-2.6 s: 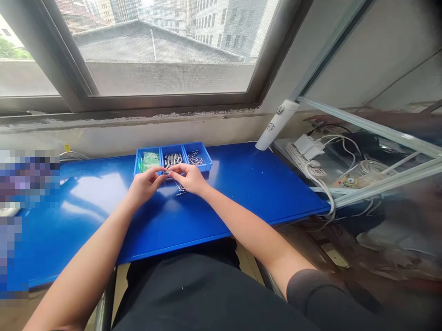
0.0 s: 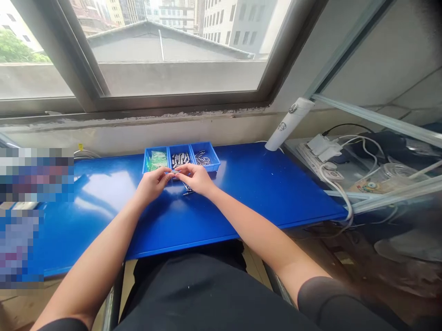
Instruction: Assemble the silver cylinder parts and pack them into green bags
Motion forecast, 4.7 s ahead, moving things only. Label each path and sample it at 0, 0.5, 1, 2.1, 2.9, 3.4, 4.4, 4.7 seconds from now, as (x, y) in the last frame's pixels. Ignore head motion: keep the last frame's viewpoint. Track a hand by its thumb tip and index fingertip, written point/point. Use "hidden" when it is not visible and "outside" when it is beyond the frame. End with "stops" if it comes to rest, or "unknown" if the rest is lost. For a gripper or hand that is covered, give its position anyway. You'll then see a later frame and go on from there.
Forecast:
small silver cylinder part: (173, 172) (174, 171) (176, 172) (184, 165) stops
right hand: (174, 176)/(174, 171) (175, 174)/(173, 172) (173, 173)/(174, 179) (187, 165)/(184, 165) unknown

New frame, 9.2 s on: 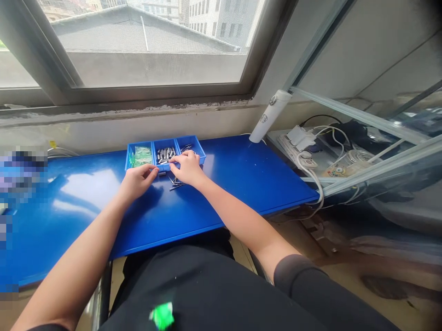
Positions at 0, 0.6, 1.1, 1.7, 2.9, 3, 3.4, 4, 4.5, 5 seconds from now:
small silver cylinder part: (168, 161) (169, 161) (169, 160) (169, 163) (163, 173) (163, 174) (162, 174) (159, 171) stops
right hand: (171, 165)/(169, 164) (171, 166)/(169, 165) (171, 166)/(170, 164) (171, 166)/(170, 164) (167, 175)/(163, 176) (167, 175)/(162, 176) (166, 176)/(161, 176) (161, 173)/(159, 173) stops

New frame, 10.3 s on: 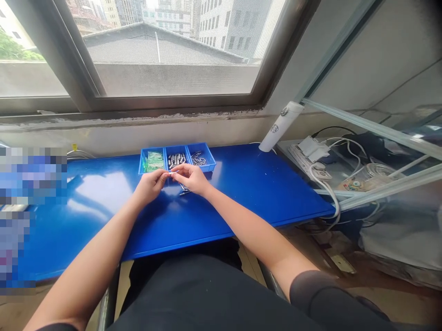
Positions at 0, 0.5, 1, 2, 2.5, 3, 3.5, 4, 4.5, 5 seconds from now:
small silver cylinder part: (170, 172) (171, 170) (177, 164) (177, 167) (176, 166) (180, 178) hidden hidden hidden hidden
left hand: (168, 175)/(170, 178) (171, 176)/(171, 175) (184, 199)/(177, 211) (145, 265)/(146, 269) unknown
right hand: (170, 176)/(170, 173) (170, 175)/(171, 172) (176, 166)/(178, 162) (177, 167)/(176, 167) (178, 167)/(176, 167) (183, 180)/(180, 181) (182, 195)/(181, 187) (180, 191)/(179, 187) (183, 186)/(180, 187) (177, 172)/(177, 175)

